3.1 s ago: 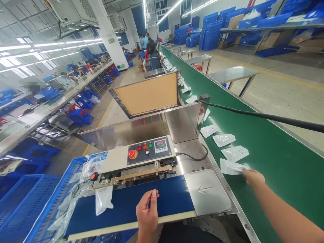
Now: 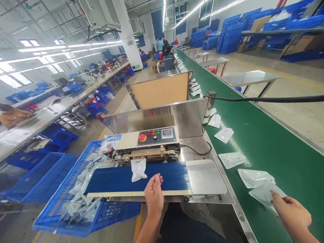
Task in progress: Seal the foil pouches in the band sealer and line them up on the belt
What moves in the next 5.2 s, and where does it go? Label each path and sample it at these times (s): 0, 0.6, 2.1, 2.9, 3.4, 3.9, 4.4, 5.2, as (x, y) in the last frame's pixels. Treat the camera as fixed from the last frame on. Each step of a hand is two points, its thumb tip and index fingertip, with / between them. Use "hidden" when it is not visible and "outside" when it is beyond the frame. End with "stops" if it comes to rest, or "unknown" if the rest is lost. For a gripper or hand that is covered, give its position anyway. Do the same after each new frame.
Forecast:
white foil pouch: (266, 194) (190, 173) (138, 167) (138, 167) (138, 167) hidden hidden hidden
white foil pouch: (253, 178) (253, 178) (267, 180) (182, 164) (160, 167) (136, 168) (136, 168) hidden
white foil pouch: (232, 159) (232, 159) (232, 159) (232, 159) (220, 163) (207, 166) (193, 170) (162, 168)
left hand: (158, 175)/(160, 174) (187, 171)/(192, 183) (177, 170)/(178, 169) (179, 160)/(179, 171) (154, 166)/(155, 165) (171, 168)/(173, 168) (188, 163)/(193, 174) (151, 168)/(150, 167)
right hand: (270, 188)/(274, 193) (199, 173)/(197, 177) (252, 177)/(255, 190) (192, 158)/(198, 167) (210, 160)/(211, 167) unknown

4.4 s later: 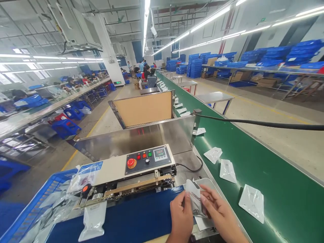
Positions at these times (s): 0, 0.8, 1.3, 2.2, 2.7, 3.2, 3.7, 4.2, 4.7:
white foil pouch: (195, 198) (157, 202) (157, 202) (157, 202) hidden hidden hidden hidden hidden
white foil pouch: (252, 202) (252, 202) (259, 193) (182, 195) (152, 202) (152, 202) (152, 202) (152, 202) hidden
white foil pouch: (228, 171) (228, 171) (228, 171) (228, 171) (228, 171) (239, 190) (195, 204) (167, 196) (137, 205)
left hand: (189, 191)/(196, 202) (144, 205)/(142, 202) (181, 204)/(183, 202) (175, 184)/(177, 198) (134, 215)/(133, 210) (191, 201)/(190, 196) (185, 192)/(186, 209) (160, 191)/(163, 196) (149, 208)/(150, 207)
right hand: (201, 195)/(196, 193) (220, 175)/(224, 179) (256, 195)/(259, 202) (184, 182)/(188, 187) (239, 184)/(244, 187) (238, 193)/(237, 197) (198, 192)/(202, 203) (180, 179)/(186, 191) unknown

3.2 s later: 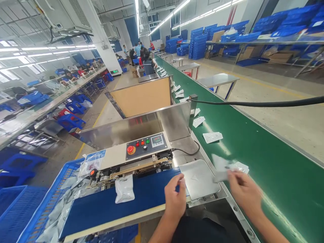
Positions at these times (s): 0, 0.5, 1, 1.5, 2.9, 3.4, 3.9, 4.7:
white foil pouch: (221, 167) (186, 181) (163, 176) (138, 184) (138, 184) hidden hidden hidden
white foil pouch: (239, 167) (239, 167) (239, 167) hidden (161, 178) (136, 184) stops
white foil pouch: (213, 137) (213, 137) (213, 137) (213, 137) (213, 137) (201, 151) (186, 169) (166, 173)
left hand: (184, 179)/(184, 175) (180, 172)/(181, 186) (158, 172)/(161, 176) (148, 186)/(150, 185) (153, 172)/(156, 174) (135, 195)/(136, 193) (183, 170)/(188, 172) (168, 168)/(172, 175)
right hand: (228, 171)/(228, 174) (191, 171)/(195, 180) (176, 162)/(182, 171) unknown

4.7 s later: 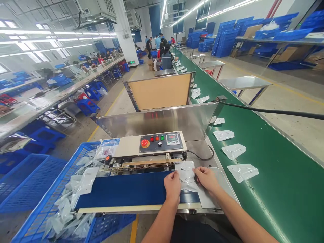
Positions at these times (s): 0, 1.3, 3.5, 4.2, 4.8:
white foil pouch: (186, 174) (121, 180) hidden hidden hidden
white foil pouch: (242, 172) (254, 187) (135, 178) (135, 178) hidden
white foil pouch: (234, 151) (234, 151) (259, 184) (209, 187) (193, 178)
left hand: (179, 168)/(182, 175) (173, 178)/(174, 176) (159, 179)/(159, 177) (197, 178)/(198, 189) (184, 170)/(184, 181)
right hand: (191, 168)/(196, 175) (255, 174)/(257, 183) (262, 183)/(265, 190) (206, 178)/(205, 181) (199, 171)/(198, 172)

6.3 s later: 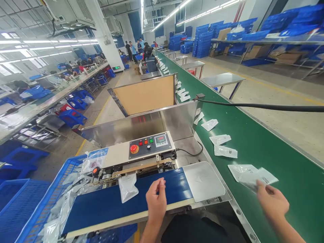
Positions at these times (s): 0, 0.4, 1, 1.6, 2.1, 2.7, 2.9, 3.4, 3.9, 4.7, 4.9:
white foil pouch: (257, 179) (218, 182) (173, 185) (146, 187) (84, 198) (84, 198) (84, 198) hidden hidden hidden hidden
white foil pouch: (241, 172) (241, 172) (241, 172) (241, 172) (263, 181) (192, 182) (178, 172) (82, 202) stops
white foil pouch: (226, 152) (226, 152) (226, 152) (226, 152) (226, 152) (226, 152) (226, 152) (226, 152) (213, 165) (193, 187) (185, 179)
left hand: (163, 180)/(164, 179) (194, 175)/(193, 167) (180, 166)/(180, 171) (148, 186)/(145, 183) (162, 183)/(164, 180) (186, 174)/(190, 184) (175, 169)/(178, 179) (147, 181)/(147, 181) (157, 179)/(158, 178) (186, 177)/(188, 189) (180, 170)/(180, 183)
right hand: (258, 176)/(260, 181) (203, 175)/(203, 168) (188, 166)/(193, 171) (205, 163)/(205, 167) (259, 176)/(261, 181) (197, 175)/(198, 182) (188, 166)/(192, 173) (198, 165)/(198, 170) unknown

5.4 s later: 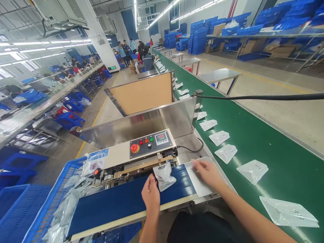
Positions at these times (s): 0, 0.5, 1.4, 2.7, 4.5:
white foil pouch: (164, 176) (139, 184) (139, 184) hidden hidden
white foil pouch: (288, 212) (299, 206) (194, 179) (138, 182) hidden
white foil pouch: (253, 171) (253, 171) (253, 171) (289, 206) (141, 182)
white foil pouch: (226, 153) (226, 153) (226, 153) (226, 153) (294, 235)
left hand: (153, 176)/(153, 176) (160, 180)/(161, 179) (185, 165)/(187, 177) (148, 180)/(149, 177) (154, 181)/(155, 180)
right hand: (195, 161)/(196, 167) (291, 191)/(300, 214) (193, 166)/(198, 172) (293, 199)/(291, 201) (302, 210)/(315, 226)

